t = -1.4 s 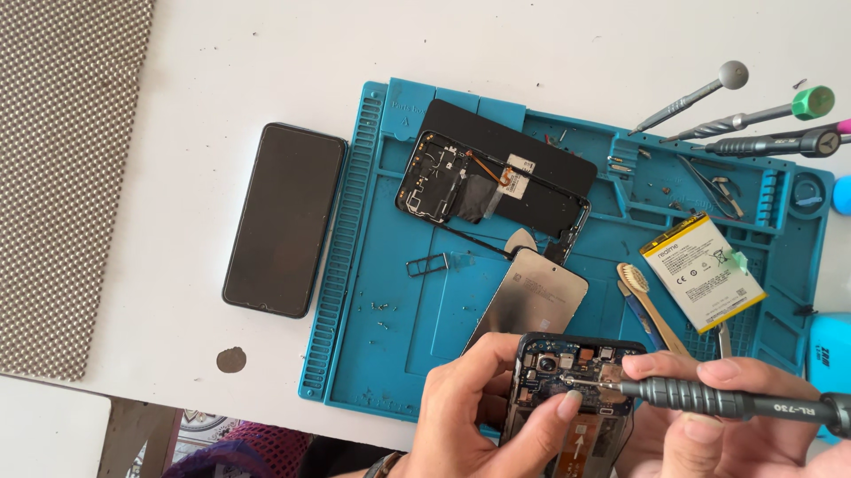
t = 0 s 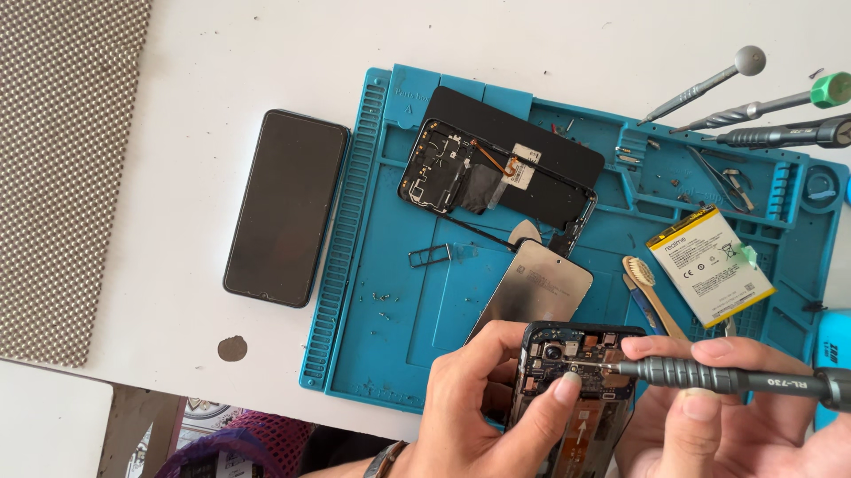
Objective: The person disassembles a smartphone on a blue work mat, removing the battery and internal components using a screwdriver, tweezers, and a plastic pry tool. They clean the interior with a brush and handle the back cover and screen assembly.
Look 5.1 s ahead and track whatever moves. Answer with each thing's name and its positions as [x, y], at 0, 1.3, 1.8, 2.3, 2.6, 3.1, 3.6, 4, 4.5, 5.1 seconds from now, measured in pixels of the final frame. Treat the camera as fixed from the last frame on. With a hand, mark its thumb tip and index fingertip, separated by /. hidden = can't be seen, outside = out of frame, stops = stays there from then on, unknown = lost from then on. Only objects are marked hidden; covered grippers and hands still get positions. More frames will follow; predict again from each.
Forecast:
opened smartphone with exposed circuit board: [569, 418] [565, 407] [566, 398] [570, 394] [567, 394] [570, 389] [568, 366] [566, 343] stops
dark gray RL-730 precision screwdriver: [718, 380] [716, 393] [718, 401] [725, 390] [716, 382] [733, 407] [723, 433] [675, 394] [669, 377] [670, 374]
left hand: [570, 383]/[557, 349] [554, 359]/[545, 330] [551, 354]/[543, 325] [555, 367]/[542, 325] [556, 367]/[539, 318] [547, 357]/[539, 316] [531, 346]/[517, 301] [528, 347]/[496, 306] [533, 351]/[497, 304] [535, 352]/[499, 305]
right hand: [696, 375]/[830, 360] [691, 390]/[802, 352] [701, 385]/[763, 356] [693, 377]/[825, 352] [694, 380]/outside [707, 400]/[735, 388] [756, 415]/[736, 394] [678, 379]/[691, 397] [671, 375]/[681, 382] [671, 368]/[681, 378]

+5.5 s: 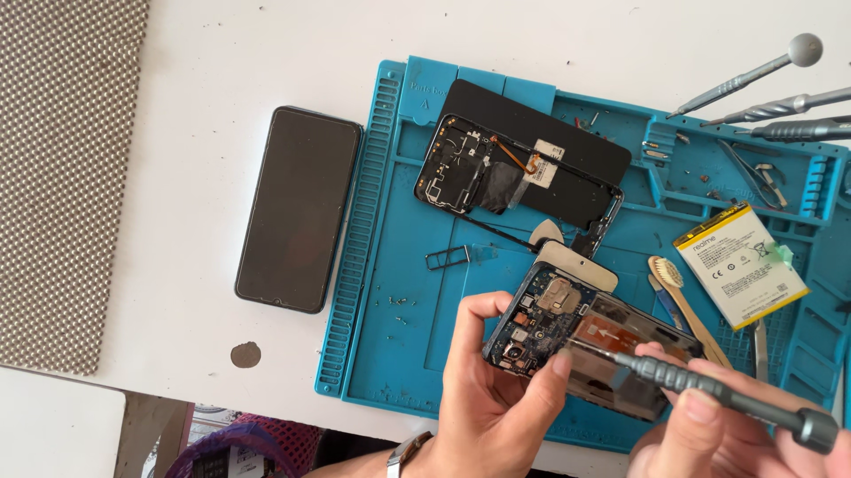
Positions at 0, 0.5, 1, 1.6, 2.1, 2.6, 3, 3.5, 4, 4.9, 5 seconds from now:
opened smartphone with exposed circuit board: [593, 343] [586, 342] [591, 346] [588, 344] [584, 343] [581, 340] [581, 340] [575, 340] [586, 367] [589, 392] [589, 393]
dark gray RL-730 precision screwdriver: [702, 388] [678, 427] [701, 417] [700, 411] [698, 412] [694, 400] [686, 413] [698, 407] [769, 423] [783, 436] [781, 434]
left hand: [563, 364]/[519, 310] [564, 366]/[523, 311] [571, 371]/[534, 316] [568, 368]/[532, 313] [565, 368]/[528, 312] [565, 371]/[526, 313] [562, 367]/[523, 313] [549, 364]/[507, 308] [555, 371]/[522, 310] [560, 376]/[534, 322] [560, 376]/[534, 322]
right hand: [702, 380]/[712, 382] [637, 436]/[695, 383] [676, 406]/[716, 383] [670, 413]/[714, 381] [678, 404]/[713, 372] [662, 391]/[793, 402] [644, 396]/[709, 381] [720, 417]/[794, 434] [850, 460]/[797, 417] [793, 431]/[814, 425] [795, 433]/[813, 425]

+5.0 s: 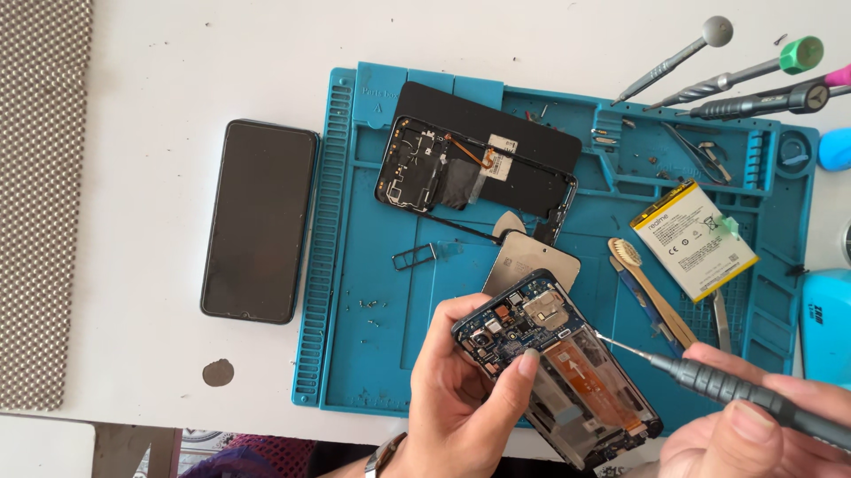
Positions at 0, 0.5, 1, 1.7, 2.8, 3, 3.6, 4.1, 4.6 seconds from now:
opened smartphone with exposed circuit board: [557, 370] [560, 372] [554, 373] [533, 382] [522, 392] [522, 394] [511, 383] stops
dark gray RL-730 precision screwdriver: [735, 392] [722, 374] [721, 378] [713, 395] [728, 398] [723, 383] [701, 385] [696, 382] [691, 374]
left hand: [529, 357]/[503, 308] [535, 362]/[510, 314] [530, 357]/[501, 299] [542, 361]/[493, 315] [551, 349]/[510, 319] [549, 351]/[510, 321] [531, 334]/[495, 312] stops
right hand: [747, 389]/[763, 381] [746, 390]/[753, 381] [750, 392]/[751, 383] [748, 401]/[743, 391] [786, 410]/[727, 401] [765, 398]/[741, 381] [738, 395]/[717, 384] [729, 404]/[708, 385] [731, 405]/[709, 384]

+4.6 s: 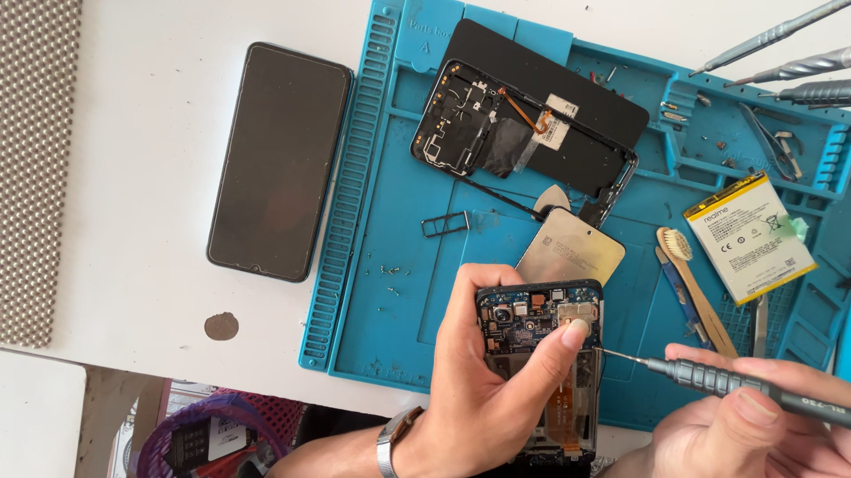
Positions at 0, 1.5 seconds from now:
opened smartphone with exposed circuit board: [541, 377] [570, 422]
left hand: [574, 333]/[531, 299] [612, 426]/[615, 350]
right hand: [778, 425]/[747, 397] [781, 397]/[814, 380]

